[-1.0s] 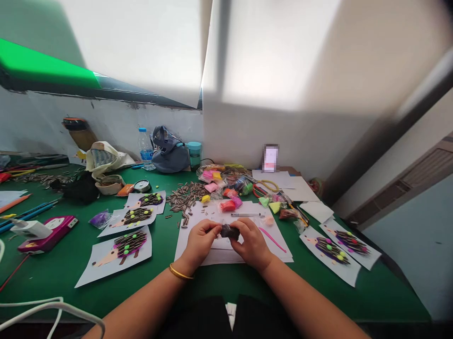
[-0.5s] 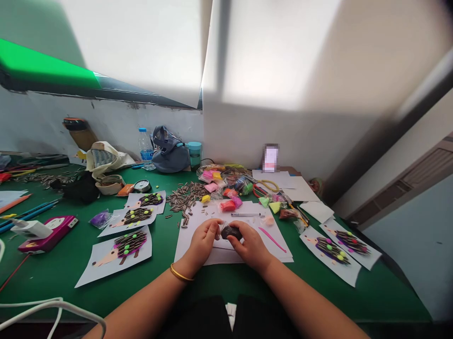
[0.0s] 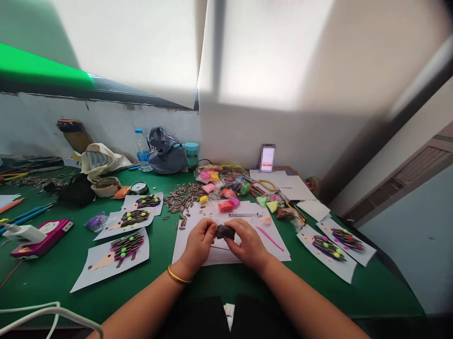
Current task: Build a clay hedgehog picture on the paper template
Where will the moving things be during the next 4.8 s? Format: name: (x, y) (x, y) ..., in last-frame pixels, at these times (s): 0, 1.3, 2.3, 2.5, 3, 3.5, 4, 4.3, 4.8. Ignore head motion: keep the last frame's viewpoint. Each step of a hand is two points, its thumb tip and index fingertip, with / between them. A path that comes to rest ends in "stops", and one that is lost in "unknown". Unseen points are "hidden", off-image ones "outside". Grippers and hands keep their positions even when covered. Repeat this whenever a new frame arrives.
black clay in plastic bag: (225, 232) (256, 207) stops
left hand: (215, 225)/(216, 225) (223, 235)/(226, 233) (222, 234)/(219, 230) (220, 233)/(219, 232) (222, 234)/(223, 230) (223, 234)/(224, 230) stops

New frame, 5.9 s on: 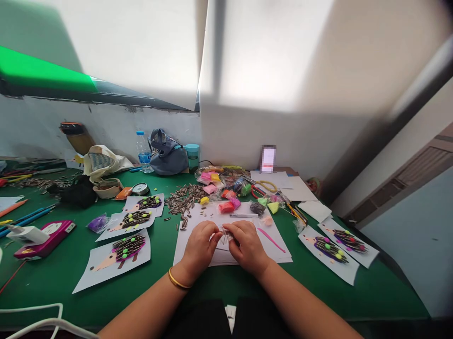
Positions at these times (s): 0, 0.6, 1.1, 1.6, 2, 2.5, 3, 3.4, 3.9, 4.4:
brown clay in plastic bag: (229, 234) (229, 237) (228, 239) (229, 237) (230, 237) (230, 237) (230, 237) (233, 233) (255, 222) (251, 223)
tiny dark clay ball: hidden hidden hidden hidden hidden hidden hidden (215, 226) (212, 223) (206, 218)
left hand: (221, 232)/(220, 236) (222, 234)/(225, 233) (222, 235)/(224, 237) (223, 235)/(221, 239) (221, 232)/(221, 235) (221, 232)/(221, 231) (224, 235)/(224, 234) (215, 226)/(216, 225) (212, 223)/(212, 223) (207, 220)/(207, 223)
right hand: (232, 239)/(223, 228) (231, 239)/(223, 226) (228, 241)/(220, 232) (229, 238)/(224, 236) (229, 239)/(224, 235) (230, 238)/(224, 233) (228, 239)/(223, 234) (233, 235)/(227, 230) (253, 223)/(248, 217) (249, 225)/(244, 220)

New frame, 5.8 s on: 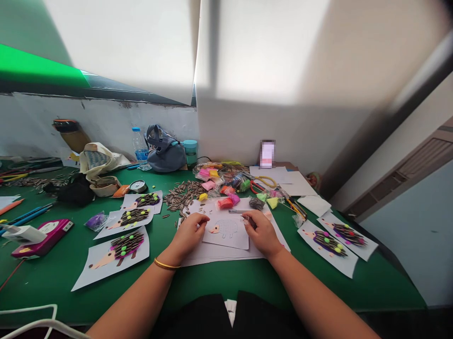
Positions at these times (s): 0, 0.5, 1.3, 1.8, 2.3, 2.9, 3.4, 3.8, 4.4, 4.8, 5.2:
brown clay in plastic bag: (248, 219) (248, 219) (248, 221) (246, 221) (246, 222) (246, 222) (239, 227) (235, 233) (231, 231) (232, 226) (229, 224)
tiny dark clay ball: (208, 219) (208, 222) (210, 229) (209, 231) (210, 230) (210, 232) hidden hidden hidden hidden hidden
left hand: (204, 223)/(209, 221) (205, 225)/(208, 224) (207, 227)/(211, 230) (203, 230)/(211, 232) (205, 231)/(213, 229) (207, 235)/(212, 230) (222, 234)/(226, 226) (230, 244)/(235, 231) (227, 239)/(231, 226) (221, 232)/(227, 225) (217, 228)/(212, 213)
right hand: (247, 222)/(242, 216) (247, 222)/(242, 217) (246, 222)/(242, 217) (245, 223)/(241, 218) (244, 223)/(239, 218) (244, 223)/(239, 219) (238, 230)/(233, 220) (233, 234)/(227, 222) (228, 238)/(227, 216) (226, 233)/(229, 212) (225, 240)/(226, 212)

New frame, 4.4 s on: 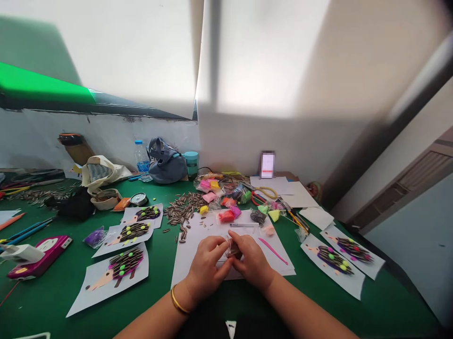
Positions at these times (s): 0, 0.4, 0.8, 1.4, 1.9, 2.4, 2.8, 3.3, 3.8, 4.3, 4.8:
brown clay in plastic bag: (234, 249) (234, 243) (232, 242) (238, 253) (236, 241) (253, 210) (254, 200) stops
left hand: (229, 256)/(233, 243) (223, 249)/(229, 241) (219, 244)/(214, 229) (229, 254)/(231, 258) (218, 246)/(221, 241) (205, 238)/(209, 232) (202, 240)/(208, 238) (205, 250)/(212, 245) (204, 253)/(212, 249) (203, 254)/(213, 246) (204, 252)/(212, 245)
right hand: (230, 254)/(229, 232) (229, 250)/(231, 227) (227, 258)/(228, 228) (239, 252)/(236, 257) (237, 245)/(236, 235) (250, 205)/(253, 211) (251, 206)/(252, 203) (244, 244)/(237, 242) stops

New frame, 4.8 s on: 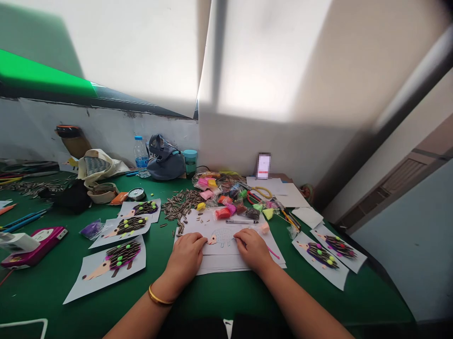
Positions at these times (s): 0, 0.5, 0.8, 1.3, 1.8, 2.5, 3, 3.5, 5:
pale yellow-green clay in plastic bag: (268, 214) (268, 214) (268, 214) (268, 214) (268, 214) (265, 213) (231, 242) stops
left hand: (200, 246)/(208, 240) (201, 246)/(210, 233) (206, 235)/(211, 231) (205, 228)/(210, 223) (205, 229)/(210, 225) (206, 226)/(210, 224) (225, 238)/(224, 238) (220, 233)/(218, 234) (222, 242)/(223, 245)
right hand: (239, 239)/(233, 238) (240, 239)/(233, 237) (251, 223)/(244, 221) (282, 210)/(278, 206) (273, 202)/(269, 201) (263, 215)/(264, 210) (223, 247)/(227, 233) (229, 244)/(228, 235) (234, 243)/(227, 243)

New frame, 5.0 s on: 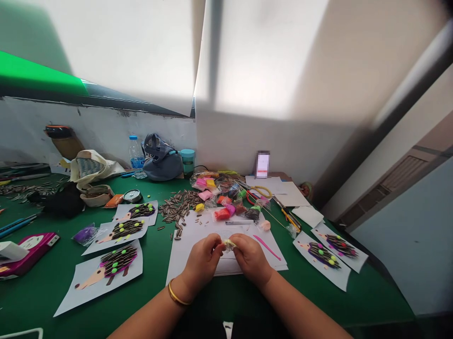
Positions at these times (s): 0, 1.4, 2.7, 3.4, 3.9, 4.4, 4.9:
pale yellow-green clay in plastic bag: (229, 245) (241, 240) (250, 218) stops
small yellow-green clay piece: hidden (219, 236) (206, 227) (206, 226) (197, 223) (204, 229) (206, 227)
paper template with hedgehog outline: (225, 253) (225, 253) (225, 253) (223, 244) stops
left hand: (221, 246)/(223, 248) (220, 240)/(225, 231) (213, 228)/(211, 221) (207, 225)/(208, 221) (202, 223)/(200, 219) (206, 227)/(206, 231) (205, 230)/(209, 228)
right hand: (234, 246)/(227, 246) (241, 242)/(235, 237) (255, 224)/(249, 209) (245, 239)/(236, 230) (248, 240)/(235, 234) (242, 239)/(236, 232) (245, 236)/(237, 230)

